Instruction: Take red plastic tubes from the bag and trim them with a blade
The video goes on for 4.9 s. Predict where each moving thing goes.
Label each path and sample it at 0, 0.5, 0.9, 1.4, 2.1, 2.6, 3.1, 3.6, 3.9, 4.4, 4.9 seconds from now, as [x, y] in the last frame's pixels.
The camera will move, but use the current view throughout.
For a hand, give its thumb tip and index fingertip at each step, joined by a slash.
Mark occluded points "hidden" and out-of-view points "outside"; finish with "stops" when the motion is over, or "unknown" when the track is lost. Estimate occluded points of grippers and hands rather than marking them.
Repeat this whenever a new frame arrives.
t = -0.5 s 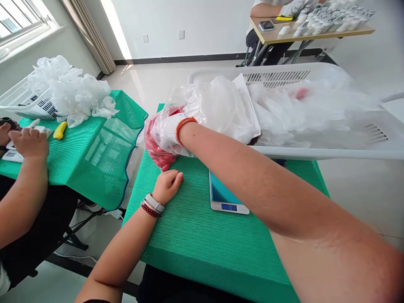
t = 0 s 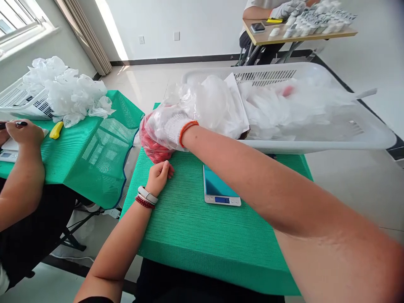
red plastic elbow tube: hidden [217, 162] [222, 178] [221, 177] [221, 177] [222, 177] [219, 177] [218, 176] [215, 172] [222, 178] [222, 179]
gold lighter: [257, 184] [257, 184] [257, 184] [257, 184] [257, 184] [248, 178] [262, 169] [251, 169] [246, 174] [241, 177] [240, 177]
left hand: [170, 160]/[173, 172] [169, 158]/[173, 170] [170, 158]/[173, 170] [171, 161]/[173, 170] [183, 168]/[183, 173] [224, 177]/[222, 175] [221, 180]/[222, 177] [220, 178]/[220, 175] [216, 175]/[214, 170] [224, 184]/[220, 177] [224, 184]/[222, 176]

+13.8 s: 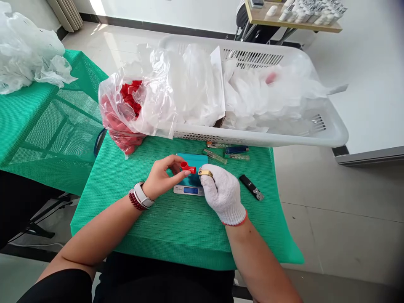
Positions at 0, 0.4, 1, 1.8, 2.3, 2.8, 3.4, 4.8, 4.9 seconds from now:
red plastic elbow tube: [187, 167] [188, 168] [187, 167] [187, 167] [187, 167] [185, 167] [190, 171] [190, 176] [190, 176]
gold lighter: [206, 173] [206, 174] [203, 175] [206, 171] [222, 163] [221, 170] stops
left hand: [191, 173]/[186, 167] [191, 174]/[187, 167] [191, 172]/[186, 166] [191, 173]/[186, 167] [190, 173]/[185, 166] [189, 172]/[184, 165] [192, 177]/[189, 170] [197, 183]/[184, 180] [196, 181]/[184, 180]
right hand: [204, 175]/[200, 171] [204, 175]/[200, 170] [201, 177]/[197, 173] [205, 172]/[201, 170] [218, 163]/[222, 153] [231, 161]/[230, 155] [200, 182]/[195, 178] [199, 182]/[192, 179] [199, 182]/[192, 179]

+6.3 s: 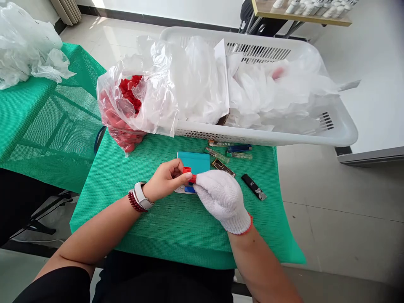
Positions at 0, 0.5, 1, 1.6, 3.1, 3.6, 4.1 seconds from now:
red plastic elbow tube: [189, 174] [191, 177] [191, 177] [195, 182] [174, 211] [173, 214] [172, 216]
left hand: [195, 175]/[182, 177] [197, 181]/[183, 179] [198, 182]/[183, 179] [203, 191]/[186, 184] [177, 213]/[176, 217] [173, 210]/[173, 219] [172, 213]/[170, 218]
right hand: [197, 186]/[193, 179] [196, 185]/[195, 180] [197, 184]/[193, 182] [199, 187]/[195, 185] [181, 220]/[182, 231] [175, 226]/[175, 232] [176, 229]/[174, 233]

